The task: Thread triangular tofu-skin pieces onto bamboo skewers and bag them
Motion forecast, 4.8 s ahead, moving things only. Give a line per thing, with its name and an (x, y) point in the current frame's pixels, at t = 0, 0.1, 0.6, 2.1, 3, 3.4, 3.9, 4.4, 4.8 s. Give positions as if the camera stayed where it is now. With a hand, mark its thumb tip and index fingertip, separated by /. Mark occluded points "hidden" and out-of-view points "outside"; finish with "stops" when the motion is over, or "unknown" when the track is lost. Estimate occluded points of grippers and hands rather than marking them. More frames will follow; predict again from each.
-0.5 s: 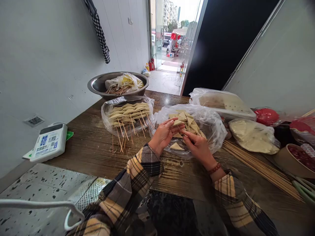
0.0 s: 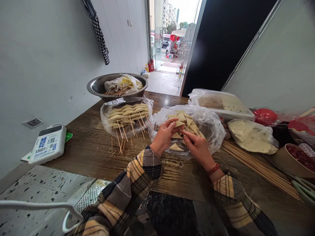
bamboo skewer: (181, 131) (181, 131) (181, 130) (183, 130) (187, 120) (191, 119) (189, 120) (189, 121) (185, 124)
triangular tofu-skin piece: (179, 124) (180, 124) (180, 124) (182, 127) (188, 123) (192, 122) (190, 123) (190, 123) (186, 126)
triangular tofu-skin piece: hidden hidden hidden hidden hidden hidden (174, 127) (172, 121) (172, 118)
left hand: (178, 123)/(178, 120) (179, 123)/(179, 121) (178, 122)/(180, 120) (186, 127)/(189, 130) (179, 122)/(180, 122) (177, 136)/(175, 133) (178, 135)/(178, 135) (176, 125)/(175, 124) (170, 120)/(167, 116)
right hand: (184, 137)/(180, 132) (185, 137)/(180, 132) (185, 136)/(180, 131) (184, 136)/(180, 137) (192, 132)/(187, 130) (196, 130)/(190, 129) (193, 131)/(189, 130) (193, 131)/(189, 130) (190, 134)/(186, 133)

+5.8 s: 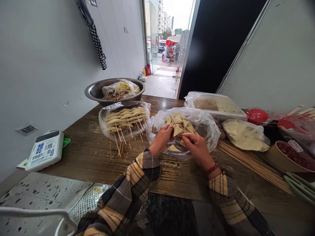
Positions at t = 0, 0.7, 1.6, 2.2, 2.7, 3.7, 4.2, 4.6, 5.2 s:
bamboo skewer: (177, 128) (180, 127) (176, 133) stops

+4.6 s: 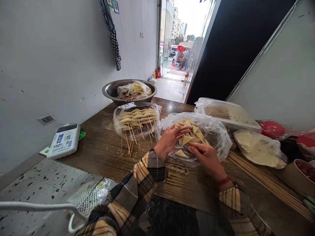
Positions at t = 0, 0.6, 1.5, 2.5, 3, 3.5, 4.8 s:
bamboo skewer: (186, 139) (186, 138) (187, 136) (186, 133) (198, 129) (197, 129) (195, 144)
triangular tofu-skin piece: (187, 140) (186, 139) (187, 137) (187, 135) (198, 131) (198, 130) (196, 145)
triangular tofu-skin piece: (180, 127) (180, 127) (183, 129) (185, 128) (194, 124) (193, 124) (189, 140)
triangular tofu-skin piece: (181, 153) (181, 153) (181, 153) (181, 153) (181, 153) (183, 151) (178, 126)
left hand: (182, 125)/(184, 126) (183, 126)/(184, 128) (181, 124)/(188, 127) (189, 128)/(192, 131) (190, 142)/(186, 144) (182, 153)/(180, 151) (178, 123)/(181, 123)
right hand: (191, 147)/(187, 144) (190, 147)/(186, 143) (191, 144)/(187, 143) (191, 144)/(186, 144) (202, 138)/(196, 136) (201, 138)/(196, 136) (202, 153)/(197, 151)

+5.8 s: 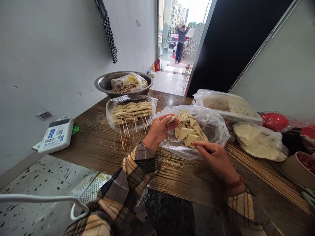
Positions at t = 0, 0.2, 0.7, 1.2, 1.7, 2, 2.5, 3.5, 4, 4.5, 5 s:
triangular tofu-skin piece: (173, 119) (173, 119) (174, 119) (176, 118) (179, 119) (180, 118) (177, 120) (178, 121) (179, 123) (179, 123) (176, 125)
left hand: (173, 117)/(175, 116) (173, 117)/(175, 116) (174, 117)/(175, 116) (175, 117)/(175, 115) (178, 118)/(178, 117) (179, 119)/(179, 115) (177, 117)/(182, 118) (179, 119)/(187, 120) (182, 120)/(187, 122) (181, 120)/(187, 121) (182, 122)/(188, 126)

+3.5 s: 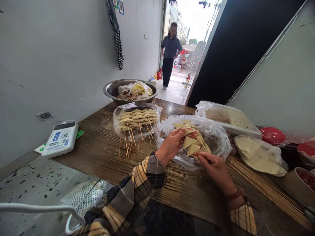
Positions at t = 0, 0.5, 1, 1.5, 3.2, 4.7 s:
right hand: (198, 157)/(194, 154) (197, 156)/(193, 154) (197, 155)/(192, 153) (196, 157)/(192, 154) (158, 115)/(161, 121) (237, 170)/(238, 174)

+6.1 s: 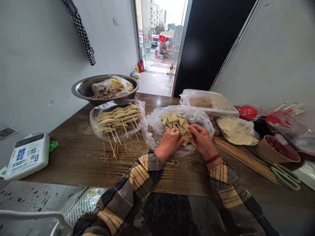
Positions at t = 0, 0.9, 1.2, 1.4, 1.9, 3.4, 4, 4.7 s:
bamboo skewer: (190, 126) (188, 125) (188, 124) (182, 124) (178, 128) (175, 132) stops
triangular tofu-skin piece: hidden (183, 135) (175, 127) (172, 123) (170, 122) (171, 123) (172, 124) (175, 123)
left hand: (183, 139)/(181, 139) (189, 139)/(187, 141) (177, 127)/(176, 129) (172, 124)/(171, 124) (169, 125)/(169, 120) (167, 123)/(168, 121) (168, 123)/(170, 120) (175, 124)/(174, 119)
right hand: (189, 127)/(188, 128) (190, 129)/(187, 130) (189, 129)/(187, 130) (185, 131)/(182, 132) (181, 134)/(177, 132) (178, 137)/(173, 133) (178, 137)/(173, 133) (179, 134)/(175, 131)

